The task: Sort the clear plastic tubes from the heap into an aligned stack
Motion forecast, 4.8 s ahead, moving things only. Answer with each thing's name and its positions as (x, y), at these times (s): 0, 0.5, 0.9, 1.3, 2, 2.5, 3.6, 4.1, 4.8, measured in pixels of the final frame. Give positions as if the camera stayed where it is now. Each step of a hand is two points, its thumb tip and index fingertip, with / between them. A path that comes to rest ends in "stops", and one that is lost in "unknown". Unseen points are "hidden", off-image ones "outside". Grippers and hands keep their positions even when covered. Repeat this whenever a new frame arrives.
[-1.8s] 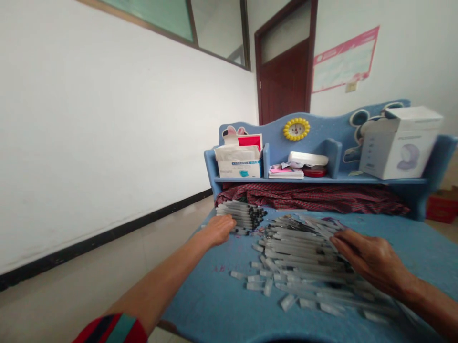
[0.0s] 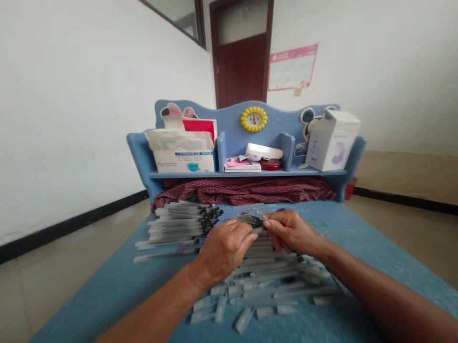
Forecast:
clear plastic pen tube: (255, 231) (259, 231) (260, 231) (257, 229) (262, 233) (226, 206) (226, 150) (255, 223) hidden
left hand: (255, 235)/(250, 240) (256, 234)/(252, 241) (256, 235)/(252, 240) (254, 233)/(251, 236) (258, 238)/(256, 242) (227, 210)/(226, 212) (237, 143)/(236, 147) (258, 230)/(258, 233) (221, 285)/(229, 272)
right hand: (262, 225)/(270, 237) (262, 231)/(265, 229) (267, 234)/(272, 231) (294, 237)/(290, 236) (267, 234)/(274, 241) (286, 208)/(289, 211) (264, 226)/(282, 242) (296, 251)/(296, 251) (281, 256)/(283, 263)

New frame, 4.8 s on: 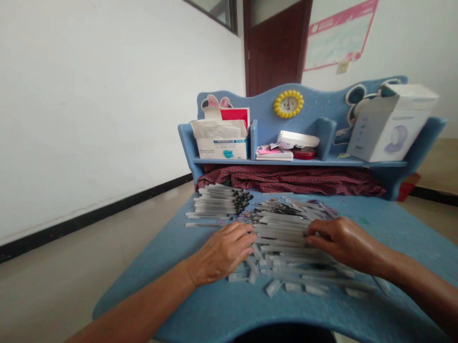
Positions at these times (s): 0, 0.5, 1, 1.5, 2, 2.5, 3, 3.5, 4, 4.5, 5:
clear plastic pen tube: (205, 225) (205, 225) (205, 225) (213, 222) (279, 203) (295, 210) (295, 208) (296, 209) (295, 208) (296, 207) (299, 207)
left hand: (252, 251)/(258, 242) (242, 250)/(241, 241) (228, 298)/(232, 258) (209, 230)/(212, 231) (272, 214)/(275, 217) (282, 218)/(283, 222) (281, 216)/(283, 221) (282, 217)/(285, 222) (284, 214)/(283, 222) (284, 214)/(284, 220) (287, 215)/(288, 222)
right hand: (309, 238)/(310, 245) (312, 238)/(314, 246) (307, 237)/(312, 247) (307, 217)/(309, 226) (306, 205)/(311, 223) (303, 212)/(308, 219) (303, 209)/(303, 212) (305, 209)/(311, 219) (324, 216)/(325, 215) (319, 215)/(320, 217) (307, 205)/(313, 219)

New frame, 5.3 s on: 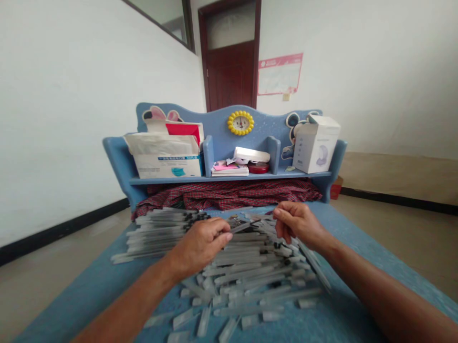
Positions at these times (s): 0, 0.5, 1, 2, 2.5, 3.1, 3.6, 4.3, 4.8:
clear plastic pen tube: (237, 229) (207, 218) (254, 200) (230, 222) hidden hidden hidden hidden hidden
clear plastic pen tube: (140, 257) (140, 257) (140, 257) (140, 257) (165, 254) (178, 246) (255, 226) (255, 235) (255, 236)
left hand: (229, 235)/(229, 241) (216, 210)/(218, 211) (258, 188)/(260, 190) (228, 227)/(233, 227) (154, 269)/(162, 272) (175, 256)/(176, 260) (250, 237)/(254, 237) (245, 242)/(249, 244) (247, 242)/(250, 244)
right hand: (272, 210)/(277, 221) (269, 219)/(274, 231) (255, 221)/(258, 240) (275, 233)/(282, 242) (262, 228)/(269, 240) (268, 226)/(275, 240) (265, 225)/(273, 240) (262, 234)/(264, 231) (261, 232)/(268, 240)

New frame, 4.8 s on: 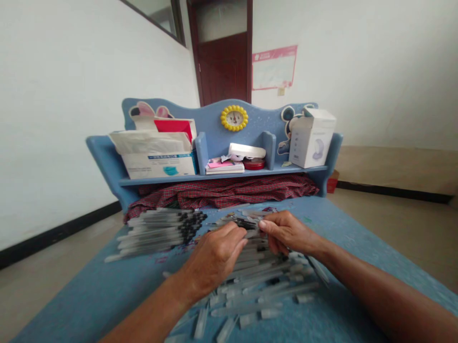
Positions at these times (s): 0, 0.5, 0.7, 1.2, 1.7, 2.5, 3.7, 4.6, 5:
clear plastic pen tube: (252, 233) (254, 236) (254, 235) (253, 237) (255, 239) (207, 202) hidden hidden hidden
left hand: (243, 241)/(247, 242) (245, 242)/(248, 246) (245, 243)/(248, 246) (245, 243)/(247, 246) (247, 246)/(250, 248) (209, 209)/(209, 212) unknown
right hand: (257, 229)/(264, 237) (260, 239)/(265, 233) (260, 230)/(269, 239) (286, 236)/(283, 234) (273, 232)/(279, 237) (268, 218)/(272, 225) (257, 233)/(276, 254) (258, 216)/(266, 227) (260, 222)/(268, 234)

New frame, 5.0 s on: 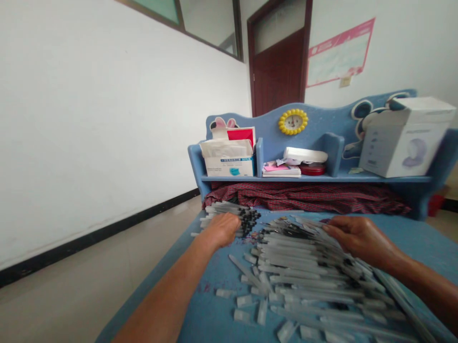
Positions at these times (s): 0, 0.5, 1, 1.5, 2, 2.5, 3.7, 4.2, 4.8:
clear plastic pen tube: (236, 229) (240, 226) (305, 239) (307, 242) (304, 238) (303, 237) (300, 239) (303, 241) (265, 213)
left hand: (229, 233)/(234, 238) (235, 232)/(238, 237) (296, 247)/(298, 245) (300, 251)/(301, 248) (298, 246)/(297, 246) (296, 245)/(297, 245) (295, 245)/(294, 249) (294, 246)/(293, 249) (265, 218)/(264, 219)
right hand: (322, 227)/(331, 243) (321, 230)/(329, 244) (310, 238)/(327, 260) (311, 246)/(318, 251) (311, 244)/(313, 240) (308, 238)/(314, 245) (319, 242)/(322, 237) (314, 240)/(318, 234) (329, 227)/(328, 227)

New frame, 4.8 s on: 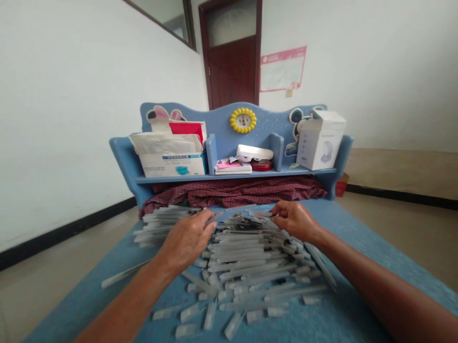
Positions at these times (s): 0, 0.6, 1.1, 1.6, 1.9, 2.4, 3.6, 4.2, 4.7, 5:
clear plastic pen tube: (215, 217) (219, 213) (223, 214) (242, 215) (242, 177) (242, 183) hidden hidden hidden hidden
clear plastic pen tube: (129, 272) (129, 272) (129, 272) (129, 272) (129, 272) (129, 272) (141, 270) (256, 222) (254, 227) (257, 229)
left hand: (214, 223)/(214, 224) (224, 218)/(222, 220) (228, 219)/(226, 223) (247, 193)/(246, 194) (244, 158)/(246, 163) (244, 186)/(242, 190) (138, 283)/(143, 285) (239, 233)/(241, 236) (242, 239)/(245, 243) (243, 238)/(245, 243)
right hand: (274, 220)/(273, 221) (291, 237)/(287, 239) (293, 236)/(292, 236) (250, 250)/(253, 267) (247, 193)/(253, 217) (290, 262)/(301, 268) (270, 254)/(279, 261) (266, 211)/(271, 229) (267, 222)/(276, 235) (268, 226)/(272, 227)

